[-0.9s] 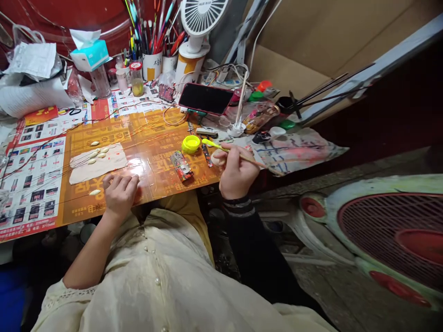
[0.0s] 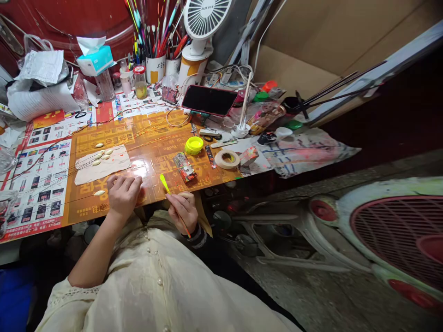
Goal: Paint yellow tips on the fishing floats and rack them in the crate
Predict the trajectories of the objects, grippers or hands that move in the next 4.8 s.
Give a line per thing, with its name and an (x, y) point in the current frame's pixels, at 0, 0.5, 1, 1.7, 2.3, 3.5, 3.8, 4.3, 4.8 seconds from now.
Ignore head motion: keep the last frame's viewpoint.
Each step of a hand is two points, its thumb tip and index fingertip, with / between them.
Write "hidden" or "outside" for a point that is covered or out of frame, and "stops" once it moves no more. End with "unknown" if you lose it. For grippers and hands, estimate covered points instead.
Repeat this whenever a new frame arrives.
paintbrush with yellow bristles: (175, 206) (175, 204) (172, 210) (168, 207) (161, 212) (155, 216) (151, 214) (153, 214) (146, 218)
left hand: (141, 183)/(142, 179) (142, 185)/(143, 178) (142, 185)/(143, 178) (142, 185)/(142, 179) (139, 185)/(141, 181) (126, 189)/(128, 185) (125, 191)/(127, 185) (124, 191)/(127, 186) (121, 192)/(124, 187)
right hand: (171, 205)/(167, 195) (172, 204)/(167, 194) (168, 208)/(163, 199) (165, 207)/(160, 196) (158, 211)/(153, 202) (153, 215)/(146, 207) (150, 213)/(142, 205) (151, 212)/(144, 203) (145, 217)/(136, 209)

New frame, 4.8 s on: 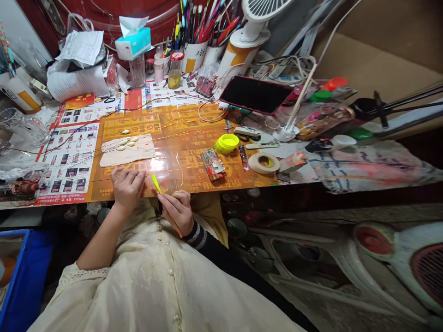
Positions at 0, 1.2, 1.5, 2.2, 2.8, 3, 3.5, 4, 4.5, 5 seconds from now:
paintbrush with yellow bristles: (167, 206) (166, 205) (163, 208) (157, 205) (153, 208) stops
cream fishing float with thin stem: (123, 178) (120, 180) (118, 182) (117, 181) (115, 182) stops
left hand: (144, 177)/(147, 173) (138, 179)/(141, 174) (135, 180)/(138, 175) (135, 180)/(138, 175) (131, 181)/(134, 174) stops
right hand: (164, 204)/(158, 195) (164, 204)/(159, 195) (160, 205)/(154, 198) (156, 203)/(149, 194) (151, 205)/(144, 199) (150, 204)/(141, 198) (149, 204)/(140, 196) (148, 204)/(140, 196) (150, 204)/(142, 196) (151, 206)/(144, 198)

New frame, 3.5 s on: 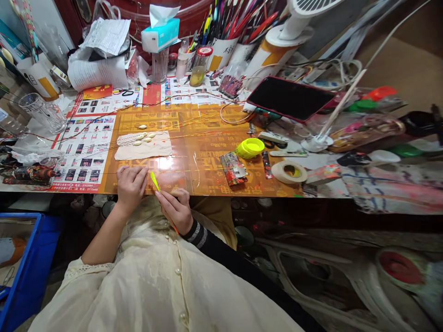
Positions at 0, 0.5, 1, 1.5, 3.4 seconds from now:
cream fishing float with thin stem: (129, 175) (129, 175) (129, 175) (129, 175) outside
left hand: (145, 177)/(149, 169) (145, 177)/(149, 169) (145, 177)/(149, 168) (145, 177)/(148, 167) outside

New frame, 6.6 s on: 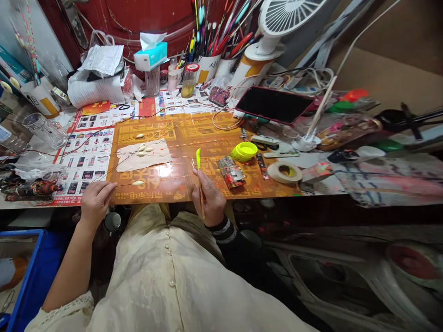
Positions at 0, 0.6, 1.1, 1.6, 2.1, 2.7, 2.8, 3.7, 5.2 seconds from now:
paintbrush with yellow bristles: (201, 184) (206, 191) (203, 191) (206, 179) (208, 183) (209, 189) (206, 199) (184, 211) (183, 210)
cream fishing float with thin stem: (138, 183) (147, 186) (143, 187) (140, 182) (146, 172) (140, 180) (138, 181) (144, 177) (143, 177)
left hand: (112, 190)/(118, 184) (99, 194)/(108, 188) (97, 194)/(105, 188) (104, 188)/(106, 176) (152, 183)/(158, 172) (148, 184)/(152, 178) (148, 185)/(152, 178) (161, 181)/(163, 176) (158, 180)/(161, 176)
right hand: (195, 189)/(196, 171) (200, 195)/(205, 178) (196, 196)/(202, 178) (200, 187)/(203, 171) (203, 187)/(207, 169) (204, 193)/(207, 177) (200, 201)/(201, 187) (179, 209)/(174, 200) (179, 207)/(176, 198)

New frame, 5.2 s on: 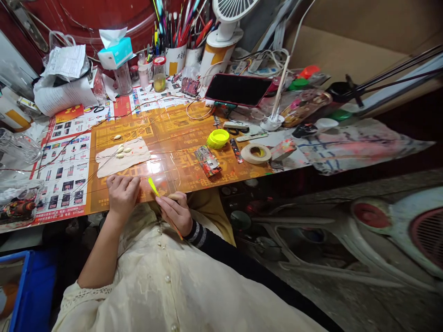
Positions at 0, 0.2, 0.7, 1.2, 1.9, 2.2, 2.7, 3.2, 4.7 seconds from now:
paintbrush with yellow bristles: (165, 208) (162, 211) (156, 210) (156, 210) (155, 213) (150, 211) (149, 212) (150, 211) (180, 208)
cream fishing float with thin stem: (123, 182) (118, 184) (117, 186) (117, 186) (113, 188) (113, 189) (112, 189) (113, 189) (123, 182)
left hand: (138, 183)/(141, 178) (134, 185)/(136, 179) (132, 186)/(135, 181) (132, 186)/(134, 181) (128, 188)/(130, 180) (128, 189)/(130, 180) (128, 189)/(129, 181) (128, 188)/(129, 180) (123, 187)/(125, 178)
right hand: (163, 206)/(156, 198) (160, 209)/(153, 202) (154, 208)/(145, 200) (155, 207)/(147, 199) (152, 211)/(144, 205) (150, 210)/(140, 204) (149, 209)/(139, 203) (150, 208)/(140, 202) (175, 206)/(171, 197)

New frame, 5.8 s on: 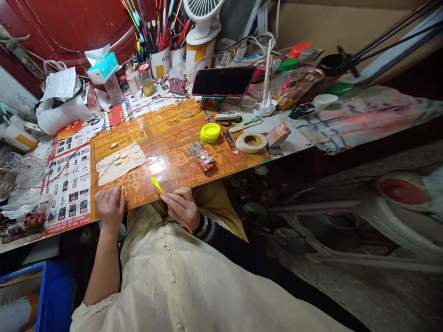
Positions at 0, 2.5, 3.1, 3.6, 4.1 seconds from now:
paintbrush with yellow bristles: (172, 205) (185, 209) (182, 201) (179, 201) (172, 180)
cream fishing float with thin stem: hidden (114, 177) (118, 168) (113, 172) (114, 196)
left hand: (122, 193)/(122, 185) (50, 250)/(48, 246) (112, 170)/(111, 170) (101, 181)/(104, 181) (101, 204)/(104, 201)
right hand: (169, 203)/(161, 196) (179, 201)/(171, 197) (179, 199)/(170, 191) (176, 200)/(166, 192) (172, 188)/(166, 174)

